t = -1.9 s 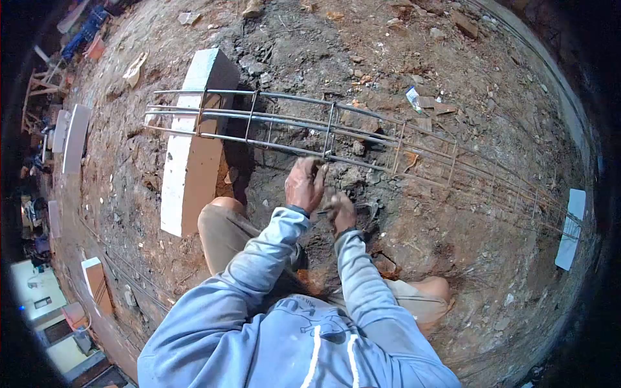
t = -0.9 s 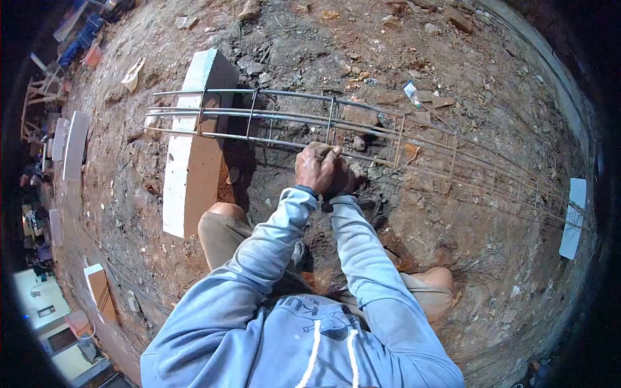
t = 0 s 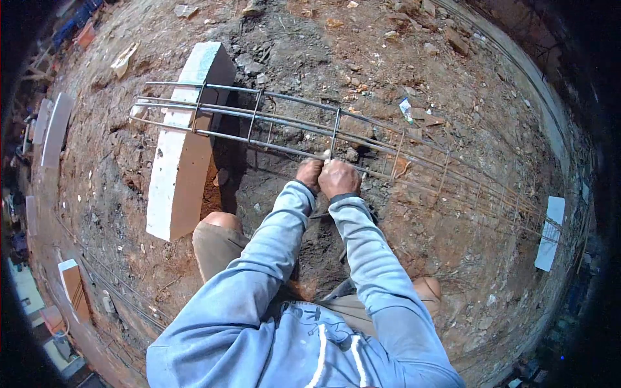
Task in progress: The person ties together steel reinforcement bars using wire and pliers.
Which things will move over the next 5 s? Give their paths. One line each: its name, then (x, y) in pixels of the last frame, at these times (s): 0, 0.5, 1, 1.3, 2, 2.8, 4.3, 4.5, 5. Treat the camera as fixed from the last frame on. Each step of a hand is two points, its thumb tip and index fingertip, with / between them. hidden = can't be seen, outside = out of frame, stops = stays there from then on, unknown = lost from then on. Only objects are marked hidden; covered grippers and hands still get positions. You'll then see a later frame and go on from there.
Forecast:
long-handled dark steel pliers: hidden hidden hidden (350, 240) (369, 227) (399, 203) (330, 214) (336, 217) (331, 213)
left hand: (327, 165)/(330, 164) (317, 151)/(325, 153) (326, 167)/(325, 160) (328, 164)/(328, 171) (331, 164)/(326, 176) (327, 170)/(328, 177) (343, 180)/(336, 193) (345, 178)/(346, 190) (340, 180)/(332, 188)
right hand: (326, 162)/(331, 173) (326, 165)/(331, 172) (324, 185)/(327, 182) (345, 171)/(341, 183) (356, 205)/(377, 217) (396, 216)/(383, 204) (324, 236)/(331, 233) (335, 232)/(328, 242) (328, 236)/(330, 232)

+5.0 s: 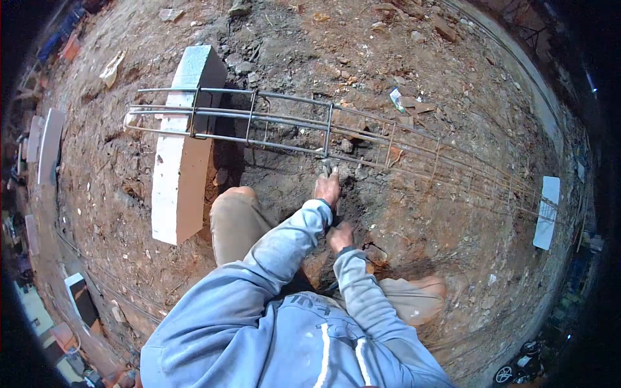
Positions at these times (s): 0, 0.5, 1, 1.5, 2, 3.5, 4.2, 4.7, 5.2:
long-handled dark steel pliers: (331, 204) (324, 198) (325, 196) (321, 206) (334, 205) (351, 209) hidden hidden hidden
bundle of thin dark tie wire: hidden hidden hidden hidden hidden (334, 190) (247, 158) (254, 150) (255, 149)
left hand: (337, 172)/(330, 180) (337, 176)/(337, 182) (338, 169)/(333, 186) (335, 173)/(335, 184) (322, 174)/(317, 180) (320, 187)/(314, 195) (241, 140)/(233, 140) (249, 134)/(244, 134) (248, 139)/(243, 134)
right hand: (329, 226)/(331, 222) (313, 220)/(315, 228) (315, 229)/(320, 229) (302, 219)/(300, 225) (312, 219)/(313, 218) (331, 208)/(329, 200) (284, 184)/(282, 180) (284, 177)/(283, 173) (275, 154)/(273, 148)

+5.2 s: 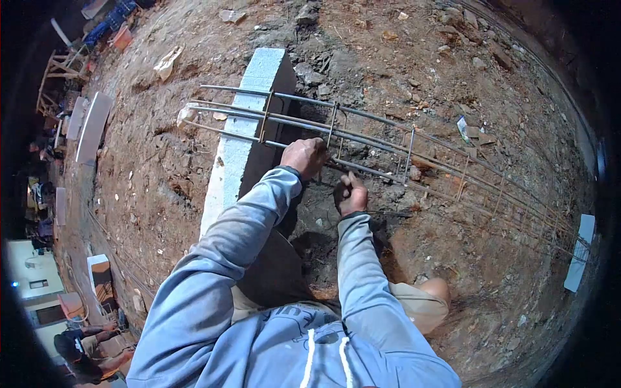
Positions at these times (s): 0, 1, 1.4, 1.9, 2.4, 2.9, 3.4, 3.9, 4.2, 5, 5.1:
long-handled dark steel pliers: hidden (376, 228) (376, 228) (376, 228) (376, 228) (376, 228) (376, 228) (376, 228) (376, 228) (376, 228) (353, 220)
left hand: (326, 155)/(320, 148) (333, 151)/(326, 153) (321, 157)/(320, 157) (321, 162)/(328, 161) (318, 157)/(324, 155) (316, 145)/(324, 148) (322, 151)/(325, 153) (323, 158)/(326, 160) (321, 156)/(329, 165) (329, 164)/(323, 164) (329, 162)/(322, 165)
right hand: (350, 174)/(347, 167) (326, 166)/(328, 166) (326, 164)/(331, 166) (323, 161)/(331, 167) (323, 158)/(332, 166) (323, 158)/(331, 165) (325, 161)/(332, 166) (320, 175)/(324, 175) (345, 154)/(351, 153) (373, 224)/(375, 209) (370, 231)/(374, 217)

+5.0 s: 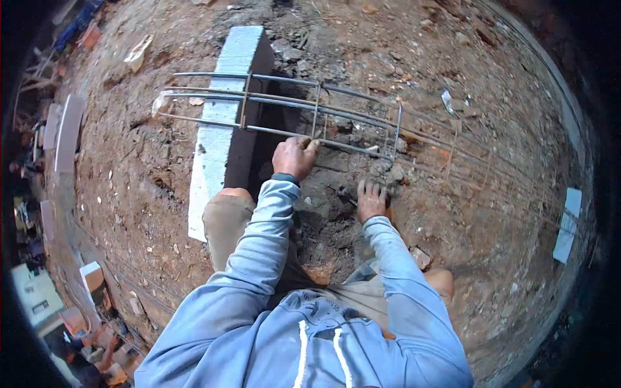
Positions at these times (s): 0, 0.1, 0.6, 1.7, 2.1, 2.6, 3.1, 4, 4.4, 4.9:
long-handled dark steel pliers: (353, 201) (354, 200) (321, 208) (315, 206) (317, 205) (316, 204) (324, 202) (312, 206) (309, 203) (359, 197)
left hand: (317, 141)/(310, 143) (317, 140)/(309, 143) (307, 149)/(306, 155) (327, 166)/(318, 174) (327, 160)/(320, 170) (327, 163)/(324, 174) (324, 160)/(310, 167) (326, 167)/(322, 183) (328, 169)/(320, 186) (328, 192)/(307, 195)
right hand: (363, 199)/(364, 184) (360, 206)/(363, 192) (323, 208)/(324, 205) (316, 191)/(311, 191) (306, 226)/(305, 213) (320, 223)/(317, 224) (312, 219)/(317, 209) (312, 218)/(304, 227) (306, 223)/(309, 232) (354, 220)/(371, 196)

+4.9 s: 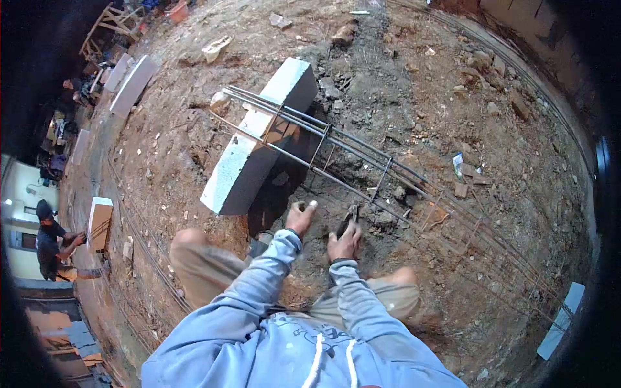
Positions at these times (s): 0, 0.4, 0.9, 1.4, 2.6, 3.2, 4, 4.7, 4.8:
long steel rebar cage: (393, 187) (393, 187) (385, 204) (396, 190) (378, 175) (388, 181) (374, 181) (364, 175) (365, 173)
left hand: (315, 203)/(301, 203) (302, 177)/(305, 156) (298, 161)/(297, 142) (333, 169)/(327, 157) (298, 181)/(297, 181) (298, 182)/(298, 182) (236, 192)/(230, 185) (251, 138)/(250, 135) (250, 137)/(248, 137)
right hand: (329, 235)/(350, 220) (375, 223)/(385, 196) (383, 209)/(384, 206) (398, 166)/(404, 162) (347, 153)/(354, 153) (350, 168)/(351, 165) (360, 193)/(363, 189) (358, 186)/(360, 183) (356, 187)/(358, 184)

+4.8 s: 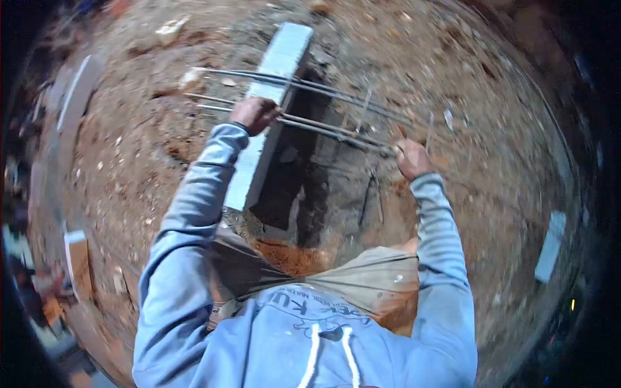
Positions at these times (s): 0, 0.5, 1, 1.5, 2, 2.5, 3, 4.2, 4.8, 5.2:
long steel rebar cage: (403, 137) (360, 123) (372, 121) (366, 118) (358, 111) (355, 111) (347, 110) (359, 113) (351, 107) (351, 107)
left hand: (279, 111)/(271, 112) (275, 109)/(270, 110) (278, 110)/(271, 112) (277, 109)/(272, 108) (273, 110)/(268, 109) (273, 109)/(268, 109) (271, 110)/(268, 105) (279, 104)/(281, 99) (255, 116)/(262, 113) (269, 121)/(275, 122)
right hand: (400, 151)/(399, 148) (376, 202)/(383, 207) (413, 225)/(416, 223) (281, 243)/(282, 237) (252, 203)/(283, 204) (293, 111)/(297, 123) (277, 186)/(276, 179) (282, 126)/(285, 123) (272, 114)/(276, 121) (271, 115)/(276, 122)

